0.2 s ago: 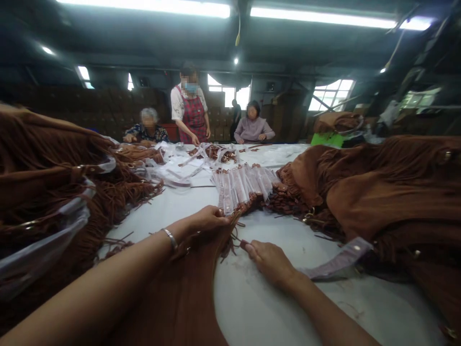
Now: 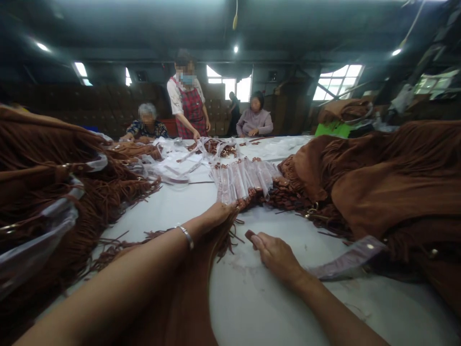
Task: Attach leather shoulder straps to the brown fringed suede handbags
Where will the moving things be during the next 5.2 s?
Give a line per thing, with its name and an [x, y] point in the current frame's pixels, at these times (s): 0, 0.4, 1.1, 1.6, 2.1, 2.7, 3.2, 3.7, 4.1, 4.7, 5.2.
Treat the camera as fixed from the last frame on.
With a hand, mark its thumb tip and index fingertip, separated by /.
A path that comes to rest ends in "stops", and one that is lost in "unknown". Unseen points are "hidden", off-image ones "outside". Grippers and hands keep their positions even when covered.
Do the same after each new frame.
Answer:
brown fringed suede handbag: [173, 303] [169, 344] outside [145, 333] [137, 334] outside outside [140, 341] [142, 335] [142, 335] [140, 339]
leather shoulder strap in plastic sleeve: [331, 270] [343, 274] [322, 290] [293, 272] [278, 274] [291, 288] [302, 300] [307, 311] [314, 303] [309, 307] [306, 307]
left hand: [239, 207]/[232, 219] [252, 224]/[239, 235] [243, 259]/[235, 252] [228, 258]/[235, 257] [227, 246]/[228, 256] [233, 287]/[230, 283] [236, 276]/[227, 275] [238, 257]/[230, 252] [234, 256]/[229, 256] [238, 252]/[230, 248] [240, 259]/[233, 256]
right hand: [253, 237]/[255, 250] [278, 219]/[269, 231] [249, 240]/[249, 243] [239, 247]/[241, 252] [235, 247]/[236, 254] [228, 263]/[235, 274] [240, 242]/[242, 252] [241, 240]/[240, 251] [256, 230]/[245, 249] [251, 244]/[255, 257] [251, 246]/[255, 261]

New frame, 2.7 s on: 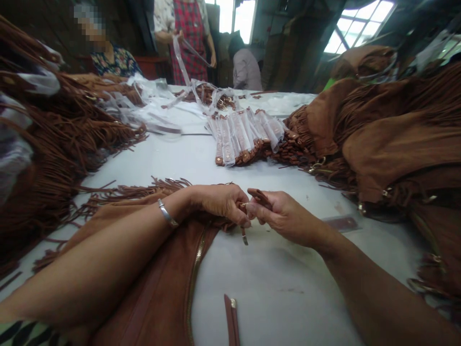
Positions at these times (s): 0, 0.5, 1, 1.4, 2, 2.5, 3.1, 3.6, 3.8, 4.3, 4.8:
brown fringed suede handbag: [148, 288] [154, 279] [156, 273] [157, 268] [156, 267] [155, 271] [155, 268] [153, 265] [155, 266] [152, 266] [156, 259]
leather shoulder strap in plastic sleeve: [321, 225] [329, 235] [332, 244] [334, 238] [329, 241] [326, 241] [338, 232] [328, 230] [330, 229] [330, 232] [340, 236]
left hand: [250, 226]/[244, 224] [253, 217]/[242, 217] [251, 202]/[242, 198] [246, 202]/[240, 202] [249, 198]/[240, 195] [252, 204]/[243, 202] [248, 193]/[241, 190] [240, 182]/[232, 186] [237, 181]/[230, 185] [239, 182]/[232, 185] [246, 190]/[239, 190]
right hand: [247, 205]/[251, 216] [259, 185]/[257, 197] [258, 184]/[254, 196] [272, 176]/[258, 195] [267, 189]/[270, 202] [268, 191]/[271, 205] [258, 209]/[256, 194] [266, 203]/[262, 200] [257, 206]/[259, 207] [253, 218]/[257, 212] [260, 200]/[261, 203]

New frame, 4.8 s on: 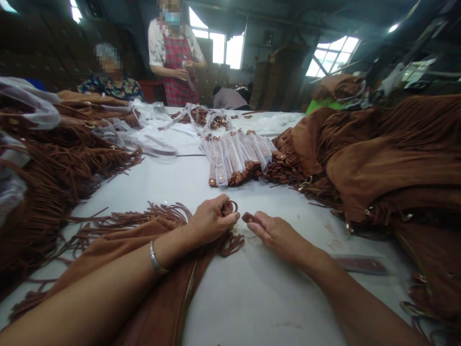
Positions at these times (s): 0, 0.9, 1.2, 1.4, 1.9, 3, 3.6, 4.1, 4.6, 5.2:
brown fringed suede handbag: [144, 298] [141, 308] [142, 309] [141, 310] [141, 313] [141, 319] [140, 318] [140, 315] [141, 314] [146, 307]
leather shoulder strap in plastic sleeve: [328, 261] [302, 272] [302, 268] [304, 264] [304, 256] [304, 255] [305, 254] [321, 244] [322, 249] [327, 262]
left hand: [237, 215]/[230, 216] [240, 223]/[237, 209] [236, 217]/[234, 209] [238, 218]/[233, 209] [242, 226]/[239, 219] [245, 234]/[241, 225] [247, 238]/[244, 225] [247, 235]/[242, 223] [247, 233]/[241, 221] [235, 240]/[243, 216]
right hand: [251, 224]/[252, 226] [253, 210]/[253, 218] [252, 208]/[250, 215] [250, 208]/[248, 213] [252, 210]/[253, 219] [254, 216]/[254, 225] [257, 215]/[256, 217] [253, 215]/[245, 210] [255, 218]/[243, 208] [256, 218]/[258, 221]

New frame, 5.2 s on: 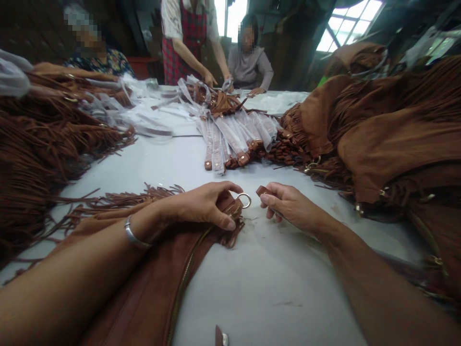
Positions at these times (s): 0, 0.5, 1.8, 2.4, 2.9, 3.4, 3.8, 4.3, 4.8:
brown fringed suede handbag: [137, 286] [144, 278] [124, 285] [132, 289] [143, 279] [148, 276] [145, 281] [139, 282] [137, 281]
leather shoulder strap in plastic sleeve: [339, 242] [338, 244] [308, 198] [328, 218] [356, 225] [363, 223] [357, 222] [340, 222] [332, 238]
left hand: [235, 220]/[245, 196] [246, 194]/[235, 212] [208, 161]/[204, 155] [241, 214]/[238, 219] [243, 219]/[238, 220] [252, 215]/[239, 227] [243, 224]/[238, 220] [239, 215]/[229, 216] [237, 219]/[230, 220]
right hand: [259, 197]/[261, 201] [261, 205]/[260, 206] [255, 237]/[243, 231] [247, 213]/[259, 212] [261, 219]/[269, 222] [276, 222]/[266, 218] [272, 203]/[265, 206] [260, 216]/[270, 225] [262, 194]/[268, 205]

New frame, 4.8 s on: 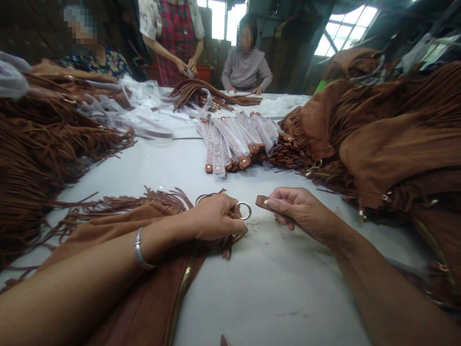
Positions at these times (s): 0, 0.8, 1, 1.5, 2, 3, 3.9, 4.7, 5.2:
brown fringed suede handbag: [137, 293] [139, 286] [137, 242] [140, 244] [134, 291] [128, 308] [130, 300] [133, 294] [129, 292]
leather shoulder strap in plastic sleeve: [339, 247] [340, 253] [308, 252] [322, 263] [332, 257] [327, 250] [322, 251] [330, 254] [352, 258]
left hand: [240, 225]/[232, 226] [243, 218]/[236, 213] [246, 219]/[244, 214] [244, 215]/[243, 207] [248, 223]/[245, 214] [250, 232]/[251, 219] [248, 224]/[244, 211] [244, 228]/[238, 208] [234, 221]/[230, 216]
right hand: [265, 200]/[271, 211] [255, 197]/[258, 209] [255, 197]/[256, 212] [255, 196]/[253, 210] [255, 197]/[257, 213] [260, 224]/[270, 236] [258, 213]/[265, 228] [254, 214]/[265, 227] [259, 219]/[256, 210]

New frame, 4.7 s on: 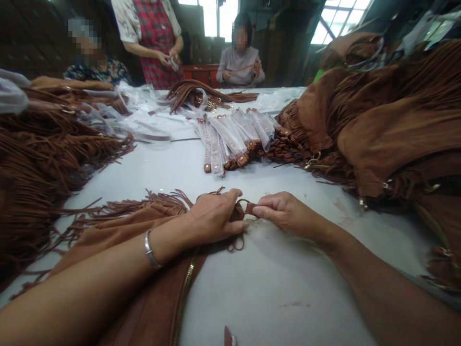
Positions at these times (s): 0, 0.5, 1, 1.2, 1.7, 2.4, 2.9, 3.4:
brown fringed suede handbag: [140, 293] [137, 291] [139, 296] [134, 311] [110, 288] stops
leather shoulder strap in plastic sleeve: [328, 245] [352, 249] [318, 245] [318, 239] [304, 277] outside hidden [254, 233]
left hand: [244, 224]/[237, 205] [233, 218]/[229, 213] [232, 208]/[233, 193] [243, 217]/[240, 201] outside outside/[318, 325] unknown
right hand: [252, 210]/[264, 222] [258, 215]/[255, 206] [275, 227]/[278, 233] [264, 224]/[267, 226] [294, 187]/[264, 203] unknown

